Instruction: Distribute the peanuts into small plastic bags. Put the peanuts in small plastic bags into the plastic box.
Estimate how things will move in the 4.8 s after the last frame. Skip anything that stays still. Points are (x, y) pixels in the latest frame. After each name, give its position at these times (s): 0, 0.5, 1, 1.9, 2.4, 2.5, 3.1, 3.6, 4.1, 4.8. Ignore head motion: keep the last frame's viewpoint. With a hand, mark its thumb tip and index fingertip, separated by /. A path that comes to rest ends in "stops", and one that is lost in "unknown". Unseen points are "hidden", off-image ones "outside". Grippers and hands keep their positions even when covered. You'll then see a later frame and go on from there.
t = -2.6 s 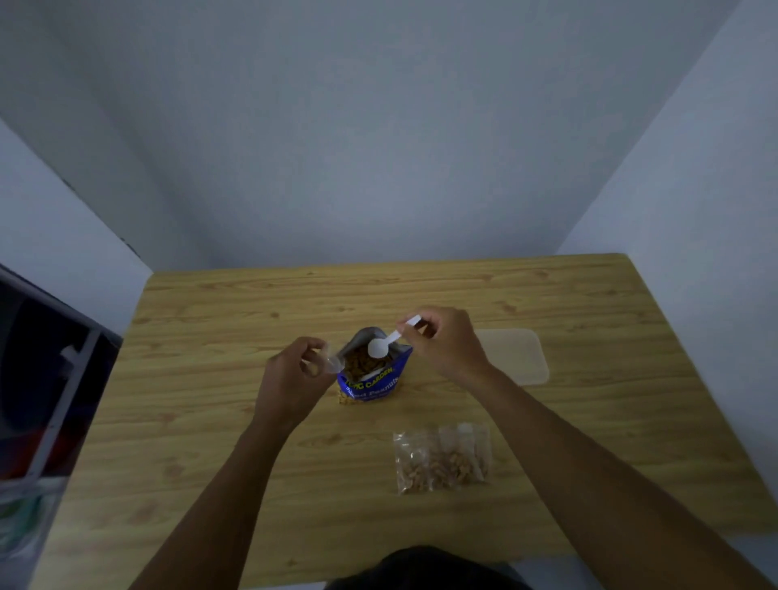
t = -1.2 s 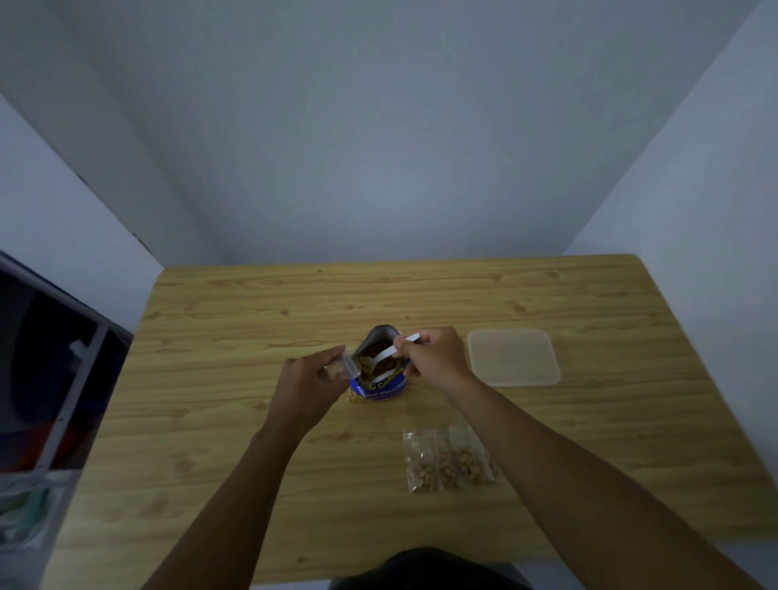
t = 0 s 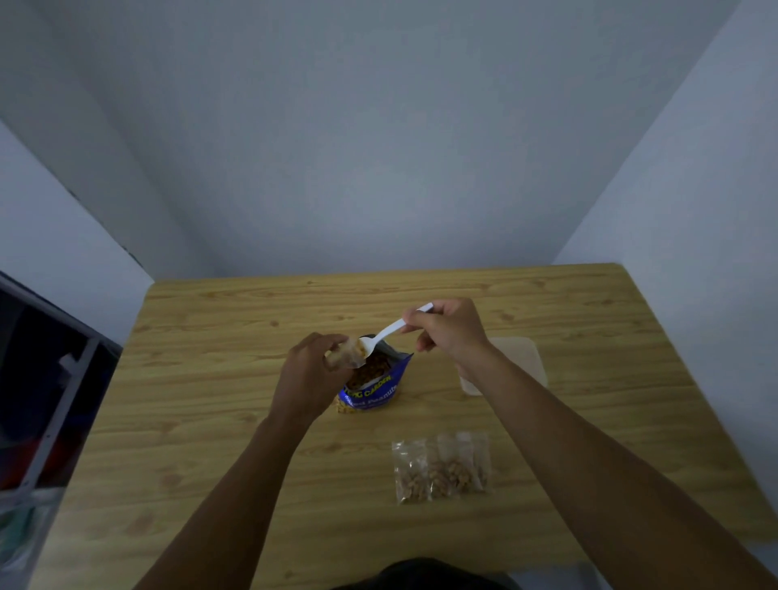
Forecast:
white plastic spoon: (394, 327) (376, 327) (392, 361) (389, 360) (389, 360) (389, 360) (383, 363) (428, 332) (420, 375) (412, 363)
small clear peanut bag: (345, 355) (349, 352) (343, 359) (407, 392) (423, 464) stops
left hand: (352, 367)/(347, 341) (354, 358)/(353, 344) (356, 366)/(345, 354) (391, 385)/(405, 390) (400, 460)/(409, 447) (398, 458)/(406, 440) (332, 387)/(323, 358) (330, 382)/(333, 360) (332, 386)/(335, 362) (342, 392)/(346, 379)
right hand: (407, 315)/(406, 320) (390, 318)/(384, 316) (396, 349)/(400, 335) (423, 385)/(423, 382) (432, 447)/(435, 448) (434, 445)/(438, 443) (406, 342)/(406, 343) (461, 339)/(461, 341) (447, 399)/(442, 400) (397, 370)/(394, 357)

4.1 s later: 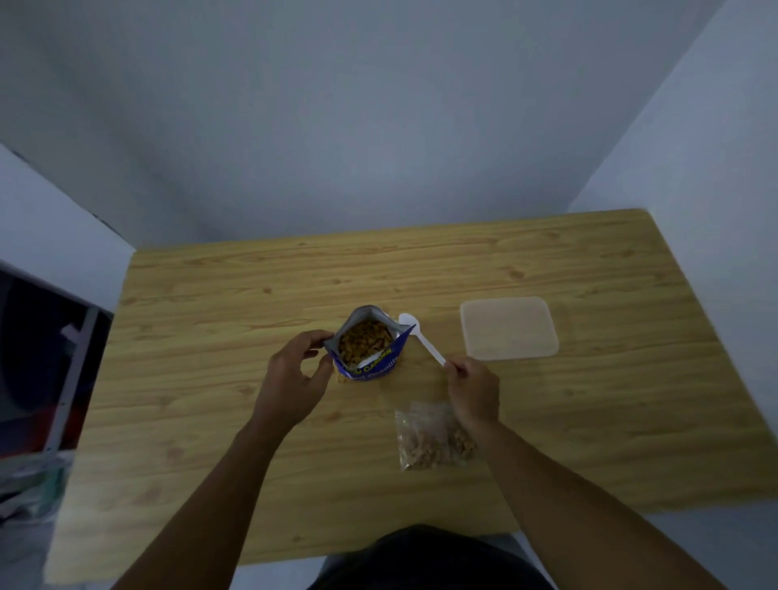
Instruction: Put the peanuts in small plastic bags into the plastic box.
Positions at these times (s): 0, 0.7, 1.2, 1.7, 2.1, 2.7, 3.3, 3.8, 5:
white plastic spoon: (423, 339) (452, 359) stops
left hand: (328, 359)/(330, 334) (338, 365)/(342, 351) (336, 354)/(334, 351) (329, 349)/(339, 341) (367, 343)/(370, 328) (361, 343)/(364, 336) (347, 336)/(353, 333) (343, 341)/(350, 337) (407, 358)/(409, 353)
right hand: (452, 365)/(446, 365) (397, 339)/(393, 324) (419, 342)/(419, 343) (421, 338)/(420, 339) (401, 337)/(398, 335) (402, 343)/(389, 337) (384, 337)/(374, 336) (374, 334)/(362, 331) (486, 383)/(478, 384)

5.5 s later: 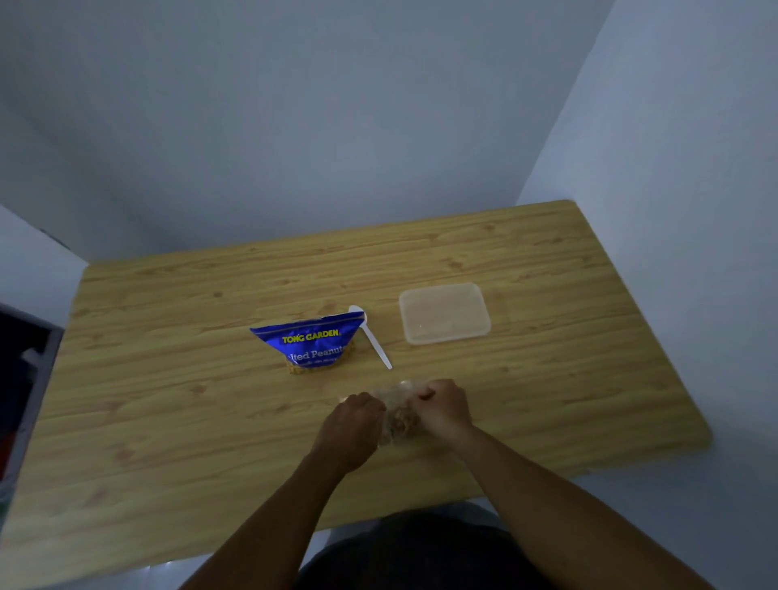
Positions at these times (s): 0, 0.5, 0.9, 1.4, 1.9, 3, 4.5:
small clear peanut bag: (411, 405) (408, 380) (399, 367) (400, 359) (403, 360) (472, 396) (472, 396)
small clear peanut bag: (412, 414) (412, 414) (412, 414) (412, 414) (412, 414) (416, 408) (405, 357)
left hand: (377, 417)/(382, 417) (386, 366)/(390, 371) (392, 355)/(392, 353) (390, 348)/(391, 350) (400, 345)/(403, 347) (399, 392)/(406, 387) (399, 353)/(398, 351)
right hand: (415, 394)/(417, 409) (420, 373)/(422, 377) (400, 357)/(398, 351) (406, 346)/(405, 348) (417, 353)/(418, 353) (436, 388)/(444, 393) (406, 352)/(406, 349)

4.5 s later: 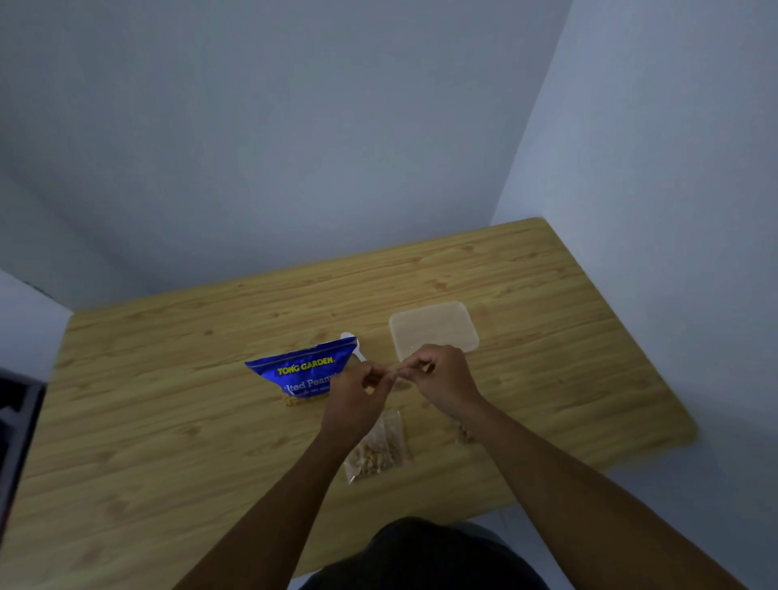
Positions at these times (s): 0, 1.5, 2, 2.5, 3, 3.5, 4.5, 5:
small clear peanut bag: (374, 449) (374, 449) (365, 442) (376, 416) (387, 394) (396, 393) (454, 416) (454, 418)
small clear peanut bag: (399, 380) (438, 415) (439, 424) stops
left hand: (393, 376)/(392, 374) (342, 423)/(340, 427) (348, 434)/(351, 441) (362, 392)/(363, 397) (377, 380)/(378, 383) (387, 381)/(388, 384) (377, 420)/(381, 421) (354, 456)/(360, 437)
right hand: (399, 374)/(399, 372) (436, 410)/(446, 398) (376, 428)/(382, 442) (384, 405)/(391, 406) (388, 384)/(389, 382) (403, 382)/(405, 381) (460, 405)/(462, 398) (389, 418)/(402, 419)

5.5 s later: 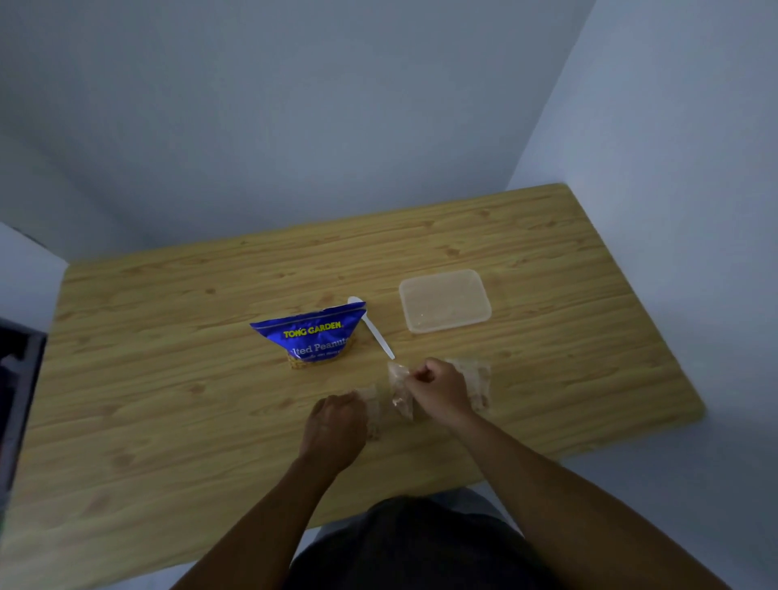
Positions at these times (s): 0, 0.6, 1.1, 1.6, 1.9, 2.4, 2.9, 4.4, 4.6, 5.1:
small clear peanut bag: (402, 389) (413, 356) (414, 352) (417, 346) (426, 350) (427, 371) (421, 391) (422, 398) stops
small clear peanut bag: (368, 414) (368, 414) (368, 414) (368, 414) (368, 414) (368, 414) (364, 415) (386, 364) (388, 356) (393, 349)
left hand: (361, 415)/(365, 410) (399, 343)/(396, 343) (405, 339)/(406, 339) (409, 335)/(411, 334) (419, 337)/(423, 336) (413, 346)/(419, 347) (356, 407)/(340, 402) (375, 357)/(379, 354) (381, 349)/(381, 348) (380, 340)/(379, 344)
right hand: (408, 380)/(412, 385) (424, 349)/(433, 348) (416, 341)/(416, 338) (423, 339)/(429, 335) (436, 343)/(438, 337) (435, 366)/(436, 365) (434, 387)/(432, 365) (390, 354)/(392, 355) (388, 347)/(386, 345) (402, 341)/(406, 346)

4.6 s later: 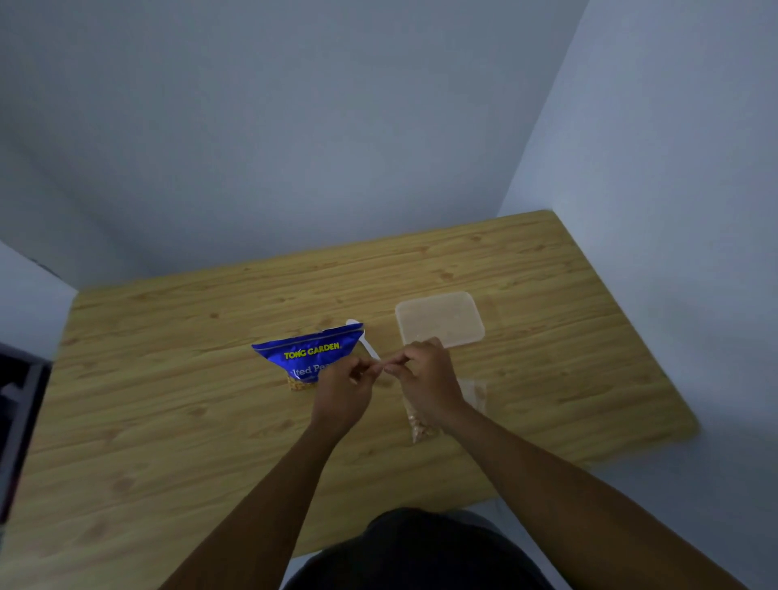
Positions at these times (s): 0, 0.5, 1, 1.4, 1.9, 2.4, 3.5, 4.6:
small clear peanut bag: (385, 376) (390, 369) (410, 373) (438, 393) (432, 403) (438, 405) (438, 405) (466, 404)
translucent plastic box lid: (440, 321) (440, 321) (440, 321) (440, 321) (440, 321) (440, 321) (517, 306) (521, 349)
left hand: (378, 369)/(379, 368) (378, 360)/(377, 364) (401, 356)/(405, 360) (425, 369)/(427, 374) (416, 372)/(421, 374) (401, 341)/(401, 339) (427, 339)/(425, 322) (458, 388)/(456, 385)
right hand: (386, 367)/(383, 365) (399, 360)/(403, 366) (417, 366)/(419, 369) (451, 391)/(449, 386) (484, 395)/(487, 388) (484, 333)/(487, 325) (534, 345)/(536, 343) (489, 393)/(479, 371)

